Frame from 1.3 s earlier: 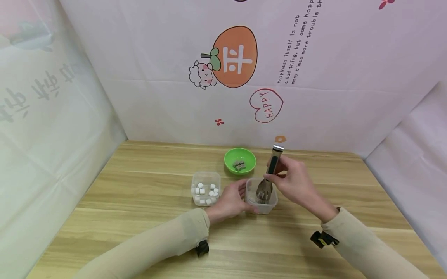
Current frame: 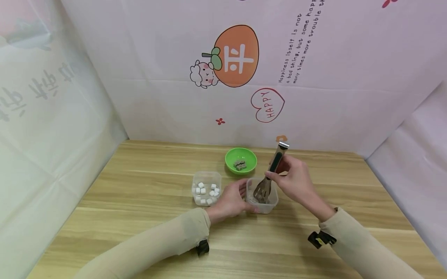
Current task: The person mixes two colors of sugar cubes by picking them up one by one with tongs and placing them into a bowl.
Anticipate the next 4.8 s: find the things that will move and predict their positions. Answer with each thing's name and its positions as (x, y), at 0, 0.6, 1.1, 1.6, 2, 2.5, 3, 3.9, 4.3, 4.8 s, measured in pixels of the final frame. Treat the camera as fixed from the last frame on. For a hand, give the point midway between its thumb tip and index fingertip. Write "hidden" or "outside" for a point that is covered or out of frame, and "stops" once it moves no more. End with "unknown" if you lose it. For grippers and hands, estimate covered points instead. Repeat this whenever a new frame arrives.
metal tongs with dark green grip: (272, 172) (269, 169) (269, 171) (271, 172) (274, 170) (283, 154) (276, 141) (264, 137) (273, 141) (283, 155)
brown sugar cube: hidden hidden hidden hidden hidden (260, 181) (254, 166) (243, 168) stops
right hand: (273, 170) (271, 168) (271, 170) (273, 171) (276, 168) (285, 151) (277, 139) (267, 136) (276, 138) (284, 152)

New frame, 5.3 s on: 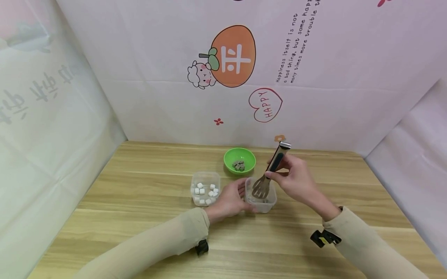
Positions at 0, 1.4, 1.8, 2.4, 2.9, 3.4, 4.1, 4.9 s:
metal tongs with dark green grip: (272, 170) (266, 172) (266, 173) (262, 172) (269, 169) (269, 170) (271, 165) (277, 147)
brown sugar cube: hidden hidden hidden hidden hidden hidden (256, 191) (254, 175)
right hand: (271, 169) (266, 172) (266, 173) (262, 173) (270, 168) (269, 168) (272, 164) (277, 144)

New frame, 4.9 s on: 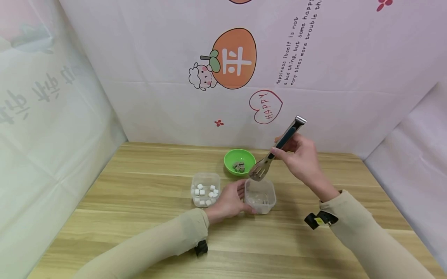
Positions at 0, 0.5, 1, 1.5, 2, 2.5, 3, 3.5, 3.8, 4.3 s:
metal tongs with dark green grip: (277, 148) (259, 141) (254, 141) (257, 142) (275, 146) (278, 162) (273, 174) stops
brown sugar cube: (254, 176) (239, 167) (238, 166) hidden hidden hidden hidden hidden hidden hidden
right hand: (277, 145) (262, 137) (256, 139) (260, 138) (276, 143) (279, 162) (273, 173) (270, 178) (269, 174) (271, 172)

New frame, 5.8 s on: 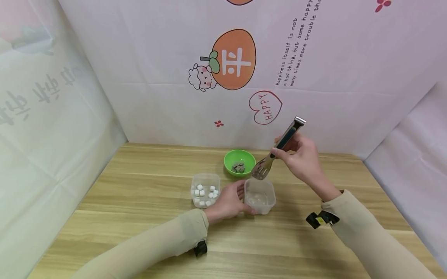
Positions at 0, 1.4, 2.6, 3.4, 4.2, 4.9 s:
metal tongs with dark green grip: (278, 149) (266, 139) (271, 172) stops
right hand: (278, 145) (267, 137) (271, 172) stops

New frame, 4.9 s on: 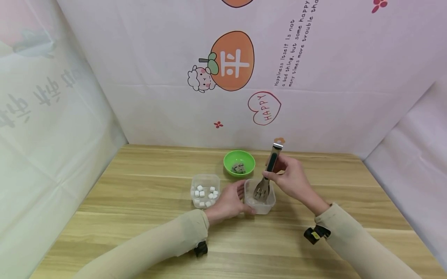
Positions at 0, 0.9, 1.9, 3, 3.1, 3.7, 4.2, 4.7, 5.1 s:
metal tongs with dark green grip: (269, 172) (276, 165) (273, 140) (260, 141) (263, 141) (282, 159) (273, 173) stops
brown sugar cube: (258, 196) (260, 190) (252, 165) hidden hidden hidden hidden hidden hidden
right hand: (270, 170) (277, 162) (275, 136) (262, 138) (264, 138) (281, 157) (273, 172) (268, 175) (271, 172)

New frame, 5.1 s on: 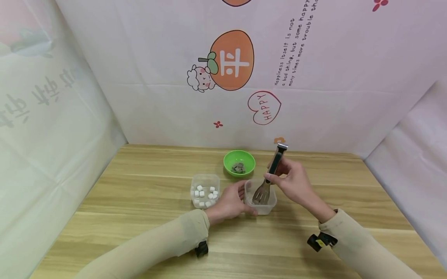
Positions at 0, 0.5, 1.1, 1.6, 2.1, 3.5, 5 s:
metal tongs with dark green grip: (270, 174) (270, 176) (272, 176) (275, 171) (282, 155) (251, 141) (278, 159)
brown sugar cube: hidden hidden (260, 201) (260, 198) (260, 184) (237, 167) hidden
right hand: (271, 172) (271, 174) (272, 173) (275, 169) (284, 152) (254, 137) (277, 155)

